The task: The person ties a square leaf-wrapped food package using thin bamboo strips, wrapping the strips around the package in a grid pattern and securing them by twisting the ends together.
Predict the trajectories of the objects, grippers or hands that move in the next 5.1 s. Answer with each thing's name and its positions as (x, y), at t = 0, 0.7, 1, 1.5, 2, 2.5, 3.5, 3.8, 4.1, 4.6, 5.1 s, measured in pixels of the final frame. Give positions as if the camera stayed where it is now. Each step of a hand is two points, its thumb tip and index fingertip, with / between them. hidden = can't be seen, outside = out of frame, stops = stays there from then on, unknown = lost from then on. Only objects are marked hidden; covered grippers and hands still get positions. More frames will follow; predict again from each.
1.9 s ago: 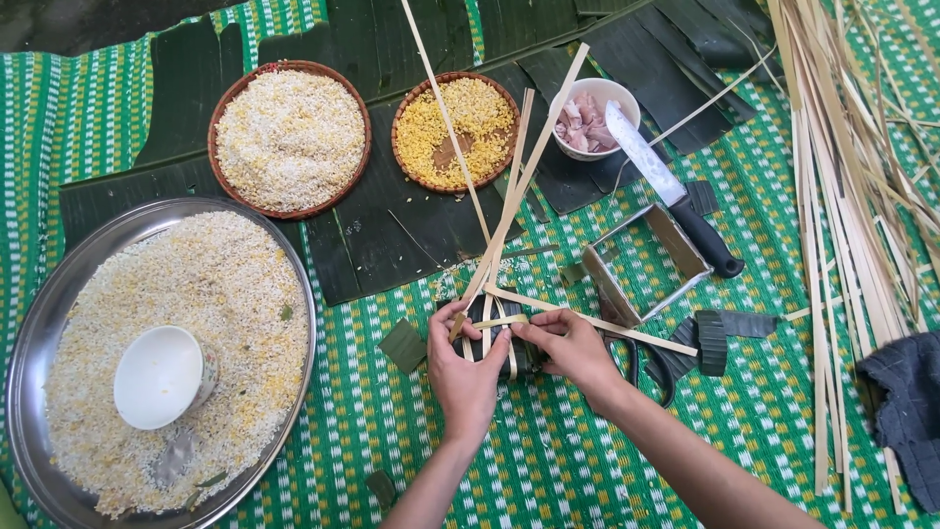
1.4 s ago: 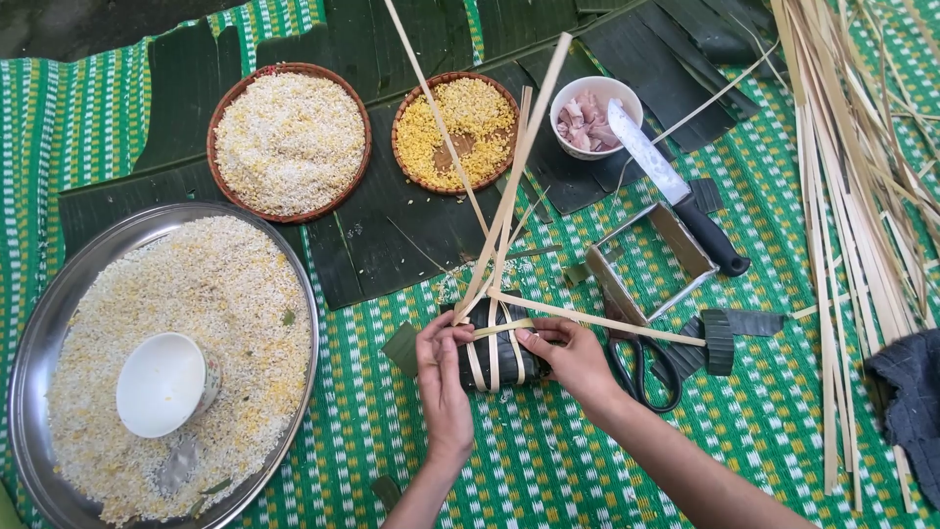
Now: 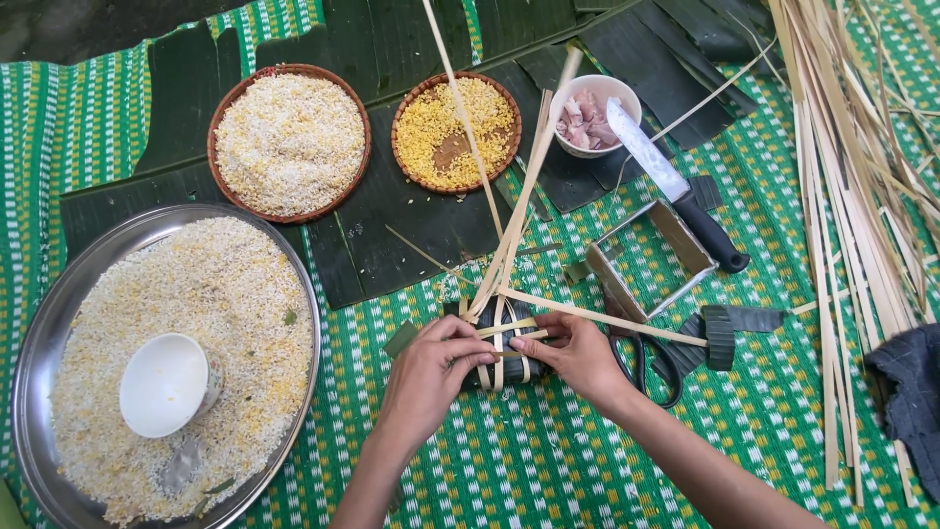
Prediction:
leaf-wrapped package tied with bamboo strips: (496, 345) (490, 343) (484, 347) (482, 345) (483, 343) (483, 342) (479, 343) (478, 342) (471, 339) stops
left hand: (488, 359)/(495, 352) (480, 357)/(488, 352) (482, 362)/(485, 353) (481, 359)/(485, 348) (485, 357)/(491, 350) (491, 354)/(487, 344) (481, 351)/(477, 348) stops
right hand: (513, 343)/(530, 325) (504, 343)/(532, 326) (499, 345)/(523, 326) (514, 348)/(518, 338) (516, 335)/(516, 332) (491, 346)/(494, 340) (506, 348)/(502, 348) (508, 346)/(501, 342) (508, 341)/(495, 334) (492, 332)/(496, 328) (492, 340)/(484, 327)

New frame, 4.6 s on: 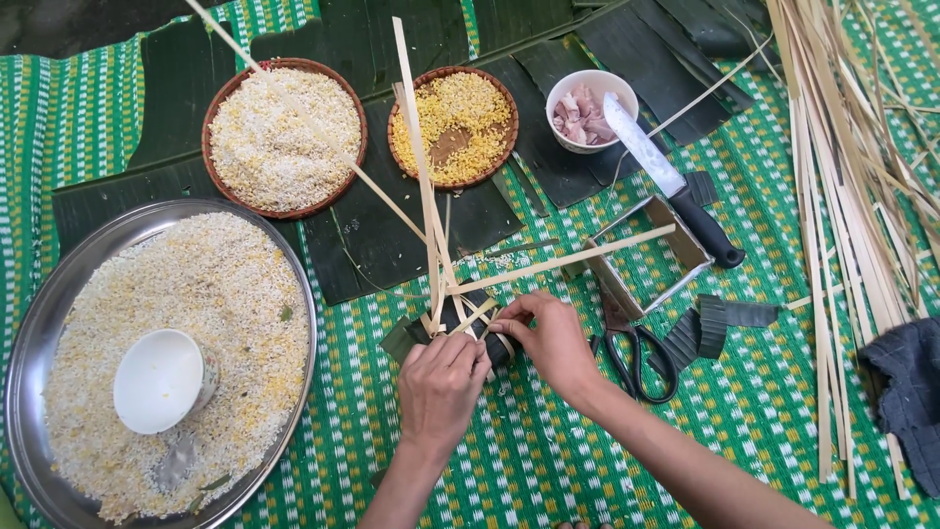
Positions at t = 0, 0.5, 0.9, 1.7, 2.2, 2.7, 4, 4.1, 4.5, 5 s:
left hand: (481, 343)/(477, 349) (486, 349)/(482, 347) (481, 358)/(489, 343) (488, 349)/(481, 316) (487, 350)/(485, 320) (484, 348)/(469, 309) (481, 342)/(483, 319) (479, 341)/(482, 322) (483, 329)/(480, 335) (482, 335)/(478, 333)
right hand: (492, 326)/(497, 323) (493, 334)/(485, 322) (496, 347)/(479, 328) (493, 348)/(486, 316) (492, 349)/(486, 324) (492, 346)/(484, 321) (495, 322)/(485, 320) (496, 323)/(482, 320) (495, 326)/(483, 326) (491, 328)/(485, 325)

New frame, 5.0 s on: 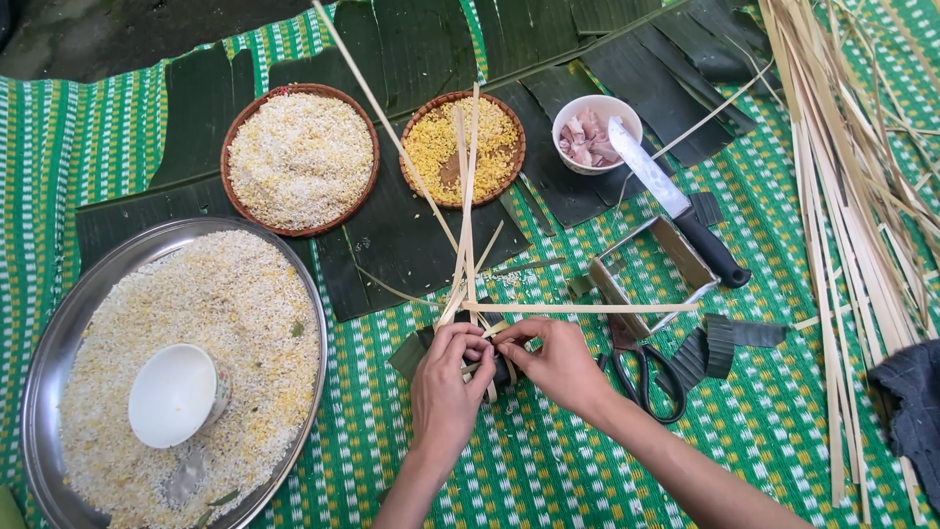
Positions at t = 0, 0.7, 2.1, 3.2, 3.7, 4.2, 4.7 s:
left hand: (489, 353)/(485, 351) (489, 353)/(483, 351) (499, 366)/(497, 351) (499, 364)/(497, 349) (484, 369)/(477, 353) (472, 362)/(469, 349) (481, 366)/(419, 334)
right hand: (497, 346)/(492, 343) (507, 350)/(503, 350) (498, 337)/(496, 332) (502, 347)/(490, 337) (499, 356)/(486, 345) (522, 375)/(482, 354) (529, 401)/(487, 362)

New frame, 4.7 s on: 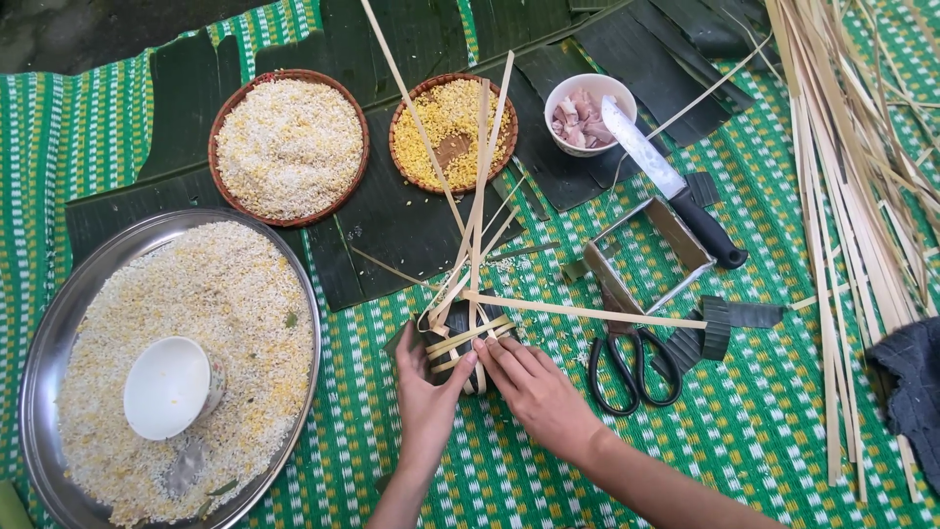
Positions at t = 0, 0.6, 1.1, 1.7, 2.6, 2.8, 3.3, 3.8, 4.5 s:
left hand: (471, 354)/(410, 323) (473, 353)/(413, 321) (469, 355)/(421, 326) (468, 354)/(421, 323) (464, 356)/(421, 314) (467, 350)/(418, 305) (456, 343)/(408, 301) (409, 325)/(401, 295) (445, 305)/(443, 293)
right hand: (522, 388)/(479, 349) (529, 335)/(521, 320) (495, 330)/(498, 320) (494, 321)/(515, 344) (502, 342)/(509, 338) (506, 345)/(512, 341) (514, 351)/(516, 344) (560, 338)/(562, 337) (608, 328)/(610, 326)

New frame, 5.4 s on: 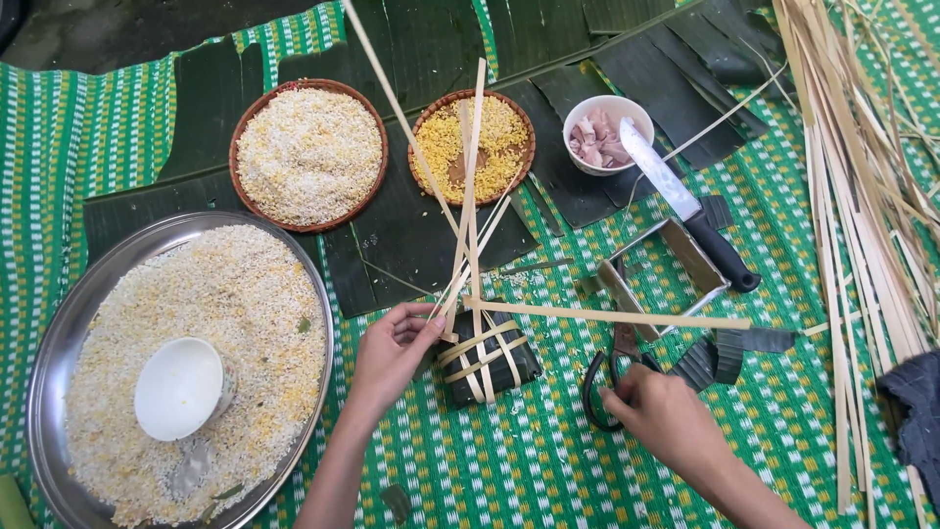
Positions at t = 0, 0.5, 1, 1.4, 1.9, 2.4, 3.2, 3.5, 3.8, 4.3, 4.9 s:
left hand: (444, 323)/(442, 314) (457, 312)/(450, 294) (431, 305)/(429, 295) (429, 314)/(426, 295) (425, 304)/(433, 298) (402, 299)/(412, 295) (433, 297)/(432, 288) (408, 301)/(406, 292) (412, 291)/(411, 281) (426, 286)/(423, 283) (395, 304)/(402, 294)
right hand: (604, 392)/(623, 409) (483, 299)/(481, 277) (509, 269)/(505, 276) (501, 271)/(496, 270) (436, 321)/(442, 306) (449, 320)/(455, 317) (446, 330)/(436, 256) (446, 322)/(439, 316) (462, 365)/(449, 362) (504, 425)/(452, 401) (504, 433)/(470, 403)

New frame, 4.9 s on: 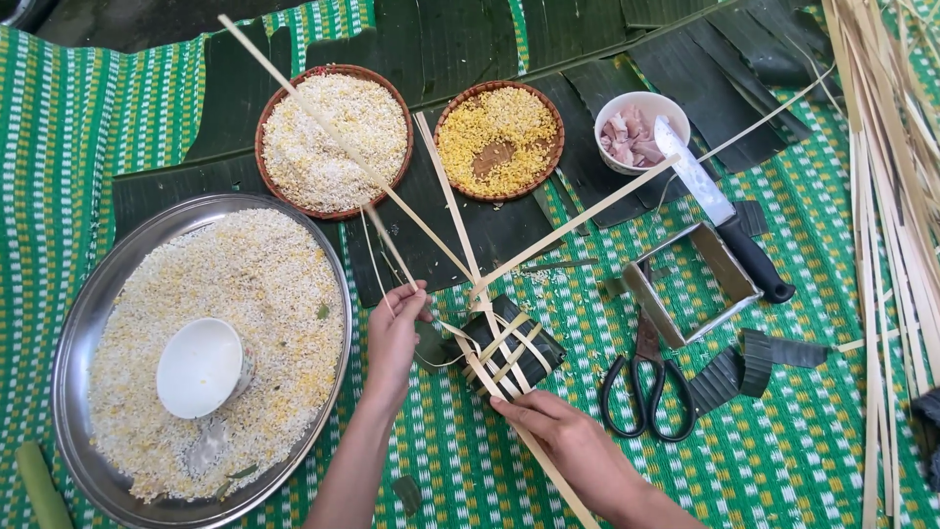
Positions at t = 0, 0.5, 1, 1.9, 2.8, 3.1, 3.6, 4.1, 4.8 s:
left hand: (421, 295)/(428, 285) (468, 339)/(474, 323) (508, 345)/(488, 338) (468, 331)/(467, 329) (454, 331)/(462, 345) (458, 329)/(465, 347) (455, 331)/(464, 337) (461, 330)/(468, 340) (442, 341)/(453, 327)
right hand: (525, 432)/(492, 399) (491, 415)/(500, 411) (503, 410)/(506, 411) (517, 400)/(523, 408) (533, 399)/(537, 404) (534, 398)/(538, 393) (540, 397)/(527, 409) (547, 402)/(534, 395) (566, 397)/(548, 387)

